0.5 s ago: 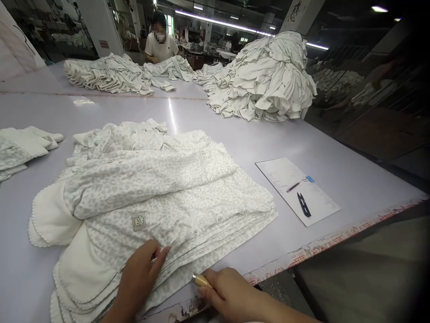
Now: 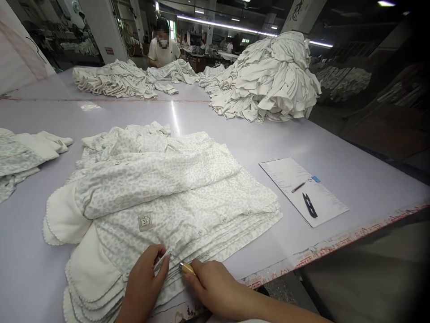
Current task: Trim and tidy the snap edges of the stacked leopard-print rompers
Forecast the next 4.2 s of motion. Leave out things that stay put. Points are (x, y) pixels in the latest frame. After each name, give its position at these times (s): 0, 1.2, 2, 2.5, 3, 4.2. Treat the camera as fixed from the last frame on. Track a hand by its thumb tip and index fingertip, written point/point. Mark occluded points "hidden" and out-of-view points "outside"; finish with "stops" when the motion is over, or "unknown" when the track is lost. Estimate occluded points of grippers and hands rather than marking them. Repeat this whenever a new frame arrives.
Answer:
yellow-handled metal-tipped tool: (187, 269) (191, 269) (150, 275) (154, 270) (163, 280) (226, 145)
stack of leopard-print rompers: (165, 211) (166, 211) (170, 213) (170, 211) (169, 212) (162, 191)
left hand: (169, 255)/(165, 257) (170, 233)/(165, 251) (137, 281)/(141, 271) (143, 282)/(144, 273) (146, 273)/(147, 264) unknown
right hand: (188, 274)/(192, 279) (190, 272)/(196, 282) (151, 273)/(151, 289) (153, 274)/(154, 293) (162, 289)/(169, 294) (228, 151)/(226, 145)

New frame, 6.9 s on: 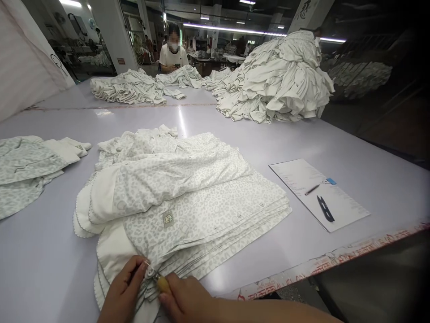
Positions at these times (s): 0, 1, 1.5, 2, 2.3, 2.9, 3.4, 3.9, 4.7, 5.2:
yellow-handled metal-tipped tool: (162, 284) (200, 257) (204, 271) (270, 206) (272, 193) (235, 253) (235, 252) (249, 249) (252, 235) (254, 238)
stack of leopard-print rompers: (185, 206) (182, 205) (177, 203) (176, 201) (176, 201) (179, 198) (176, 198) (182, 196) (192, 194) (191, 194)
left hand: (148, 264)/(148, 268) (189, 255)/(193, 248) (189, 233)/(183, 248) (194, 244)/(187, 241) (213, 249)/(216, 244) (217, 233)/(214, 232) (220, 228)/(211, 239) (221, 229)/(216, 230) (245, 230)/(245, 229) (246, 230)/(241, 235)
right hand: (162, 302)/(165, 294) (201, 259)/(202, 273) (207, 277)/(217, 294) (260, 209)/(261, 211) (273, 197)/(273, 199) (237, 259)/(241, 273) (241, 264)/(248, 283) (251, 255)/(248, 257) (254, 237)/(252, 248) (255, 240)/(256, 254)

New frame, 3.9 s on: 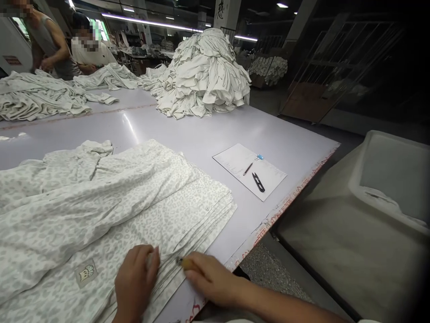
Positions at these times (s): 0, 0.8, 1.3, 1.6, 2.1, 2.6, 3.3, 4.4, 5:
yellow-handled metal-tipped tool: (186, 264) (195, 242) (197, 244) (200, 245) (200, 271) (226, 231) (222, 230) (204, 210) (155, 154)
stack of leopard-print rompers: (101, 235) (109, 229) (111, 228) (111, 228) (118, 227) (130, 217) (133, 215) (106, 231) (98, 230)
left hand: (162, 250)/(158, 253) (187, 240)/(189, 238) (190, 239)/(187, 246) (188, 233)/(183, 245) (185, 228)/(179, 236) (207, 224)/(212, 221) (212, 222)/(214, 221) unknown
right hand: (187, 271)/(187, 272) (196, 243)/(196, 256) (198, 246)/(201, 261) (204, 253)/(210, 270) (202, 271)/(202, 271) (223, 235)/(224, 242) (219, 224)/(217, 236) (208, 211)/(206, 212) (157, 159)/(155, 155)

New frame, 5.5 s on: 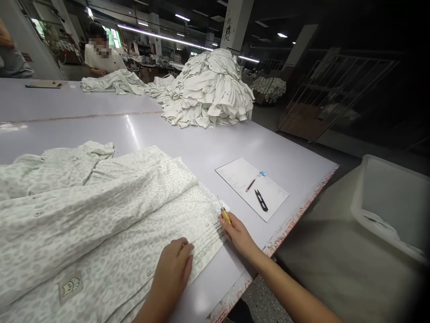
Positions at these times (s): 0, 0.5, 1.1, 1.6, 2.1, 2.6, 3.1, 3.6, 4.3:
yellow-handled metal-tipped tool: (225, 215) (228, 242) (222, 239) (230, 255) (204, 267) (208, 277) (204, 255) (170, 288) (174, 278)
thin white stick: hidden hidden hidden hidden (180, 249) (188, 266) (172, 268) hidden hidden
stack of leopard-print rompers: (97, 242) (113, 234) (121, 227) (117, 233) (107, 239) (102, 243) (97, 248) (93, 252) (92, 251)
left hand: (185, 255)/(190, 248) (208, 231)/(210, 231) (215, 243)/(218, 241) (213, 215)/(207, 229) (187, 248)/(186, 244) (192, 257)/(189, 266) (176, 267)/(174, 268) (163, 294)/(167, 287) (160, 261)/(153, 279)
right hand: (221, 219)/(220, 222) (227, 244)/(225, 252) (222, 233)/(221, 245) (231, 248)/(231, 263) (207, 267)/(206, 283) (207, 271)/(210, 289) (205, 249)/(203, 264) (173, 279)/(171, 302) (178, 279)/(181, 300)

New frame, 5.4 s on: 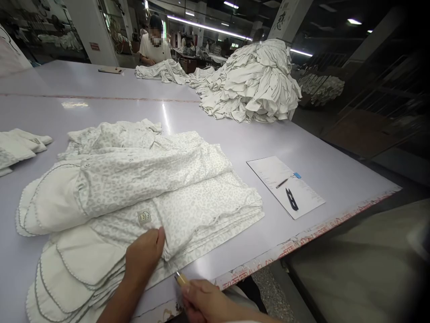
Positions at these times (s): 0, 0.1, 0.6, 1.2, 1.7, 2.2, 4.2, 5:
yellow-handled metal-tipped tool: (182, 281) (186, 278) (154, 274) (130, 262) (138, 278) (143, 282) (199, 145) (224, 201)
thin white stick: hidden hidden (137, 252) (128, 250) (129, 257) (130, 264) hidden hidden
stack of leopard-print rompers: (148, 203) (150, 203) (156, 205) (157, 206) (161, 207) (160, 206) (150, 197) (159, 210)
left hand: (166, 232)/(160, 247) (166, 226)/(161, 242) (125, 264)/(131, 252) (126, 259)/(129, 248) (127, 276)/(129, 272) (131, 265)/(134, 262) unknown
right hand: (185, 277)/(189, 297) (185, 272)/(187, 291) (158, 271)/(161, 290) (131, 262)/(132, 282) (141, 270)/(137, 290) (143, 275)/(145, 300) (199, 145)/(198, 142) (220, 205)/(220, 202)

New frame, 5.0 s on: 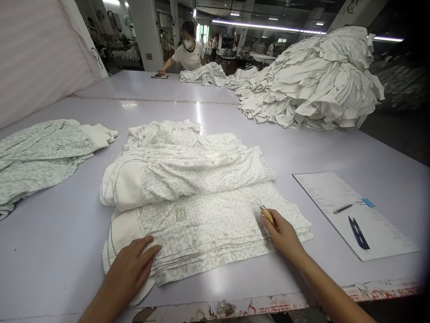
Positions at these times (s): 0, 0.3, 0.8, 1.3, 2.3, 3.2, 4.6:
yellow-handled metal-tipped tool: (267, 214) (264, 217) (236, 233) (161, 275) (166, 282) (206, 275) (216, 287)
thin white stick: hidden hidden hidden (144, 253) (148, 261) hidden hidden
stack of leopard-print rompers: (198, 208) (197, 208) (196, 209) (194, 209) (195, 210) (192, 204) (194, 194)
left hand: (151, 257)/(160, 247) (141, 247)/(152, 243) (143, 267)/(153, 247) (149, 254)/(151, 248) (156, 256)/(158, 255) (187, 249)/(194, 245) (194, 234)/(187, 241)
right hand: (263, 218)/(261, 215) (260, 220)/(258, 218) (233, 239)/(230, 237) (157, 282)/(162, 292) (161, 291)/(164, 304) (202, 283)/(206, 291) (219, 294)/(217, 288)

